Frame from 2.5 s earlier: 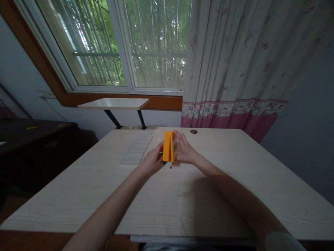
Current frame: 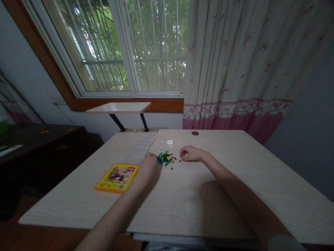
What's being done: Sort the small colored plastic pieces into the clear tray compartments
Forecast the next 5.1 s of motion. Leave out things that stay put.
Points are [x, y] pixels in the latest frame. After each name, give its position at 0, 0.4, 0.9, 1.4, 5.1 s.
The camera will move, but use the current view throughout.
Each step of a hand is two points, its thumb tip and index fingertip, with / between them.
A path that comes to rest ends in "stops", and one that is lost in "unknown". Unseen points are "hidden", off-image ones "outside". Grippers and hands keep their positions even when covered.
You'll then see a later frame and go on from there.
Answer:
left hand: [155, 163]/[158, 160] [155, 160]/[157, 158] [153, 160]/[154, 162] [156, 158]/[157, 159] [179, 169]/[181, 163]
right hand: [183, 159]/[180, 158] [177, 162]/[175, 162] [165, 147]/[160, 148] [167, 161]/[163, 147] unknown

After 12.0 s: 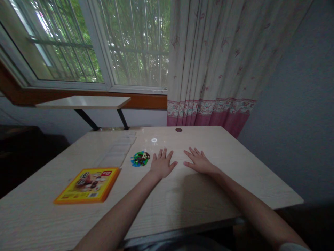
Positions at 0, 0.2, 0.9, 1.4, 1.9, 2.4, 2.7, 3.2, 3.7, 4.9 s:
pile of small colored plastic pieces: [140, 159] [140, 159] [140, 159] [143, 158] [145, 158] [152, 161] [159, 164] [172, 173] [174, 174] [177, 175]

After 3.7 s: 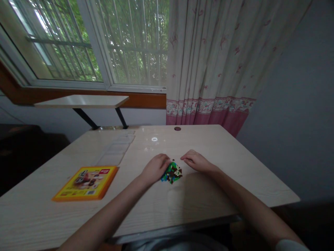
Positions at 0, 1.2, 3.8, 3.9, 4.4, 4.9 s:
yellow-orange plastic case: [87, 183] [87, 183] hidden [154, 151] [155, 148] [151, 152]
left hand: [171, 162]/[171, 160] [176, 187]/[173, 161] unknown
right hand: [184, 160]/[180, 160] [181, 165]/[177, 164] [184, 163]/[182, 163] [185, 162]/[183, 163] [187, 159]/[184, 161] [163, 164]/[157, 146]

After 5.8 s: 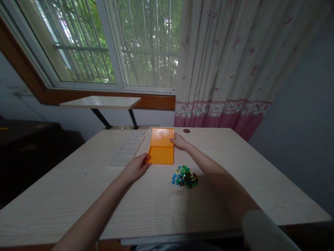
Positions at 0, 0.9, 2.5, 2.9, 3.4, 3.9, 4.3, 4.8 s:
clear plastic box: [121, 160] [121, 160] [175, 146] [169, 150] [168, 152] [169, 152] [169, 151] [175, 152]
left hand: [150, 164]/[149, 162] [148, 163]/[148, 161] [172, 150]/[168, 142] [172, 151]/[168, 144] [174, 153]/[169, 146] [175, 154]/[169, 146] [175, 153]/[168, 146] [170, 150]/[167, 143]

